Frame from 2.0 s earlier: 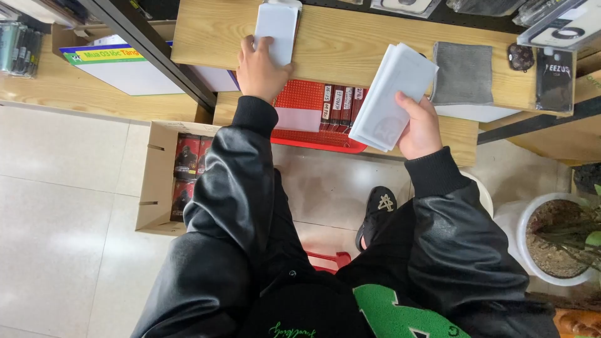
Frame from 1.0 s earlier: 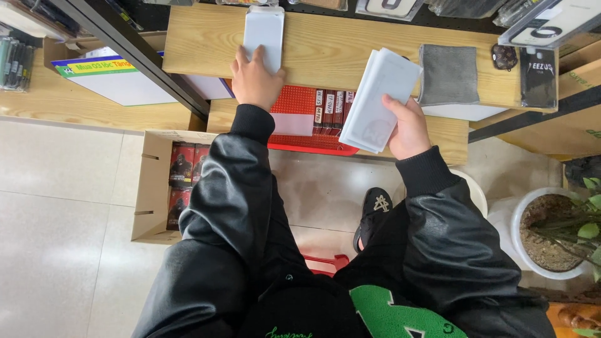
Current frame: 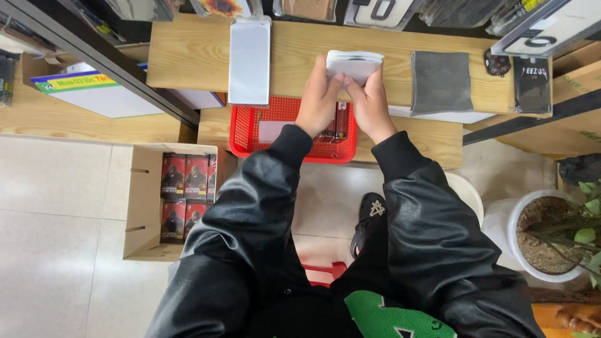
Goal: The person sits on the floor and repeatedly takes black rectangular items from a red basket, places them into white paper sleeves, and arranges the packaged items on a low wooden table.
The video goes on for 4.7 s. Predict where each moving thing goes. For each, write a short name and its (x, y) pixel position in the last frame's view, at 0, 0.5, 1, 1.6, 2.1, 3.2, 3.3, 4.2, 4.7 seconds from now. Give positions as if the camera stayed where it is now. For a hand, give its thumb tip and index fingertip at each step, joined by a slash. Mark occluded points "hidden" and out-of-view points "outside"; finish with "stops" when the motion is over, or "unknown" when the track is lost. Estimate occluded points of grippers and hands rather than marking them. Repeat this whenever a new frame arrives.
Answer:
stack of white logo sleeves: (354, 71) (352, 65) (349, 64) (341, 69) stops
white paper sleeve with logo: hidden hidden hidden hidden hidden (329, 113) (318, 137) (336, 221) (355, 267)
black screen protector: hidden hidden hidden hidden hidden hidden hidden (339, 172) (371, 213)
left hand: (340, 73)/(342, 61) (345, 79)/(338, 55) (333, 78)/(333, 66) (330, 82)/(319, 64) (333, 82)/(324, 61) (306, 91)/(323, 86) (299, 105)/(346, 109) (302, 201)/(365, 212) (339, 237)/(387, 251)
right hand: (346, 76)/(356, 60) (345, 75)/(358, 54) (347, 83)/(354, 63) (349, 80)/(355, 73) (348, 86)/(357, 75) (343, 138)/(343, 139) (336, 159)/(335, 160) (327, 246)/(326, 242) (402, 214)/(366, 186)

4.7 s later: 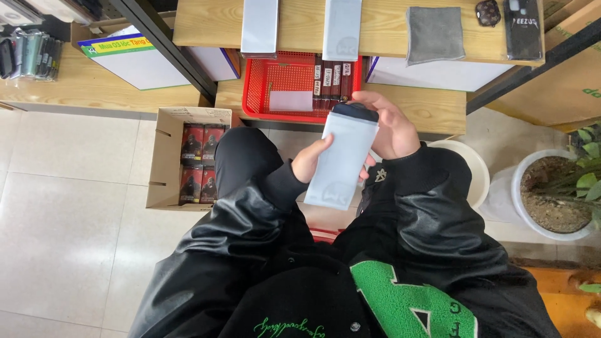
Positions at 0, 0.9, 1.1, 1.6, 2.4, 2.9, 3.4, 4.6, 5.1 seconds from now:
white paper sleeve with logo: (342, 161) (344, 172) (343, 170) (354, 138) (340, 116) (325, 92) (323, 94) (313, 83) (312, 82)
black screen protector: (356, 113) (362, 129) (364, 122) (389, 52) (354, 79) (328, 90) (326, 94) (316, 84) (316, 83)
left hand: (327, 129)/(371, 149) (336, 140)/(374, 171) (336, 137)/(373, 169) (352, 105)/(392, 125) (331, 66)/(376, 79) (307, 53)/(352, 66) (301, 58)/(328, 58) (292, 50)/(320, 46) (302, 44)/(336, 53)
right hand: (383, 112)/(353, 95) (368, 122)/(366, 128) (369, 104)/(374, 112) outside/(389, 1) (393, 13)/(355, 32) (361, 40)/(347, 23) (334, 77)/(326, 42) (335, 89)/(316, 65) (341, 73)/(335, 35)

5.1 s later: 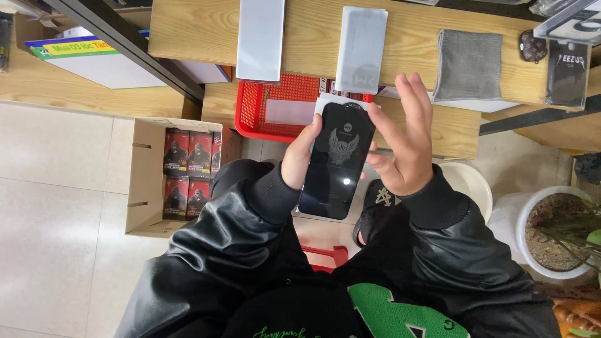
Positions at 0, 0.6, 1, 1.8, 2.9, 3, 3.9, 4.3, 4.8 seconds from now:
white paper sleeve with logo: (332, 160) (326, 147) (336, 166) (331, 153) (315, 138) (320, 142) (340, 163) (334, 163) (333, 157)
black screen protector: (336, 161) (329, 150) (344, 171) (334, 157) (318, 135) (323, 139) (348, 174) (345, 167) (340, 158)
left hand: (322, 113)/(363, 123) (296, 96)/(344, 102) (328, 127)/(374, 139) (310, 114)/(350, 112) (283, 100)/(339, 105) (290, 102)/(345, 110) (339, 140)/(372, 134) (322, 136)/(360, 125) (310, 124)/(361, 122)
right hand: (371, 161)/(367, 107) (337, 213)/(309, 172) (384, 156)/(369, 100) (342, 195)/(316, 151) (315, 227)/(288, 193) (319, 220)/(291, 186) (359, 178)/(350, 126) (369, 166)/(362, 112) (377, 156)/(376, 101)

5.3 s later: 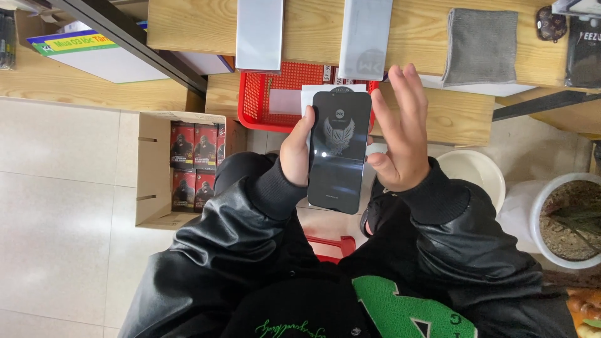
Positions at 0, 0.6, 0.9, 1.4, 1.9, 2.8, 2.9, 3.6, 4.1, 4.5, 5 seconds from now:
white paper sleeve with logo: (332, 147) (298, 110) (294, 109) (294, 112) (319, 146) (319, 160) (320, 162) (316, 165) (333, 170) (348, 174) (342, 163)
black screen protector: (339, 151) (302, 114) (298, 111) (296, 113) (337, 143) (323, 156) (324, 160) (338, 163) (350, 184) (359, 189) (353, 173)
left hand: (310, 105)/(353, 111) (264, 80)/(321, 80) (259, 73)/(316, 69) (250, 81)/(306, 62) (297, 102)/(324, 74) (276, 120)/(306, 94) (278, 121)/(307, 97) (310, 126)/(324, 98) (348, 153)/(360, 116) (376, 203)/(379, 132) (377, 189)/(359, 116)
right hand: (377, 160)/(375, 93) (352, 208)/(331, 146) (352, 211)/(329, 154) (363, 227)/(337, 175) (352, 248)/(325, 205) (392, 256)/(366, 204) (385, 260)/(359, 209) (362, 264)/(330, 222) (372, 234)/(340, 190) (391, 206)/(367, 163) (389, 144)/(390, 155)

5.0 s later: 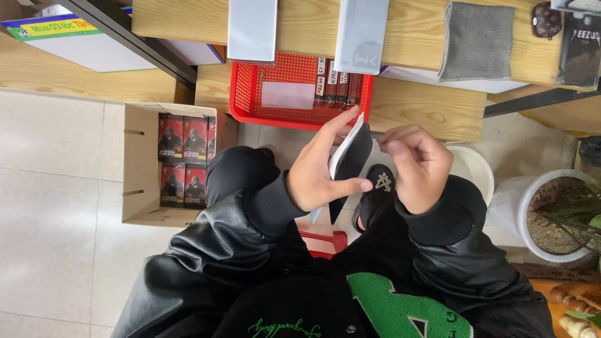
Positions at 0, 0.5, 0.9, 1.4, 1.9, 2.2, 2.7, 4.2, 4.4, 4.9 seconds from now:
white paper sleeve with logo: (340, 158) (344, 156) (326, 154) (321, 155) (319, 156) (319, 155) (321, 155) (307, 135) (311, 137) (312, 137)
black screen protector: (351, 169) (358, 165) (387, 157) (395, 156) (394, 155) (395, 155) (394, 155) (394, 152) (392, 151) (403, 149)
left hand: (376, 185)/(358, 110) (375, 183)/(353, 111) (326, 148)/(342, 101) (321, 150)/(341, 98) (320, 150)/(337, 96) (321, 150)/(336, 95) (322, 151)/(336, 97) (316, 122)/(311, 95) (327, 128)/(319, 93) (334, 127)/(319, 87)
right hand: (388, 139)/(388, 151) (374, 158)/(371, 110) (426, 137)/(372, 121) (435, 133)/(386, 119) (444, 132)/(379, 122) (446, 134)/(374, 126) (438, 133)/(374, 121) (443, 136)/(373, 123) (438, 145)/(379, 119) (455, 151)/(388, 119)

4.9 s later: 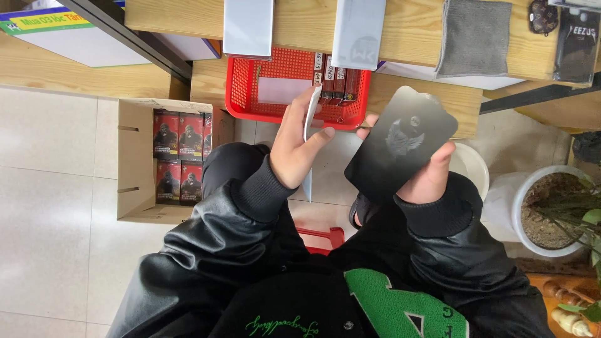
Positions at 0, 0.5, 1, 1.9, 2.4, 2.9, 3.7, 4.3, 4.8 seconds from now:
white paper sleeve with logo: (310, 133) (311, 136) (319, 151) (295, 159) (293, 164) (292, 162) (292, 155) (296, 151) (300, 164)
black screen protector: (401, 145) (407, 147) (387, 143) (308, 115) (305, 118) (306, 116) (309, 115) (319, 118) (334, 132)
left hand: (332, 123)/(317, 82) (337, 126)/(321, 85) (334, 169)/(348, 101) (277, 112)/(328, 97) (268, 115)/(325, 101) (268, 107)/(328, 97) (283, 120)/(319, 94) (299, 133)/(319, 96) (303, 139)/(340, 110)
right hand: (453, 147)/(387, 115) (466, 144)/(391, 124) (399, 176)/(414, 102) (397, 147)/(406, 166) (396, 151)/(411, 175) (384, 150)/(377, 158) (388, 132)/(361, 140) (361, 147)/(358, 145) (370, 143)/(365, 135)

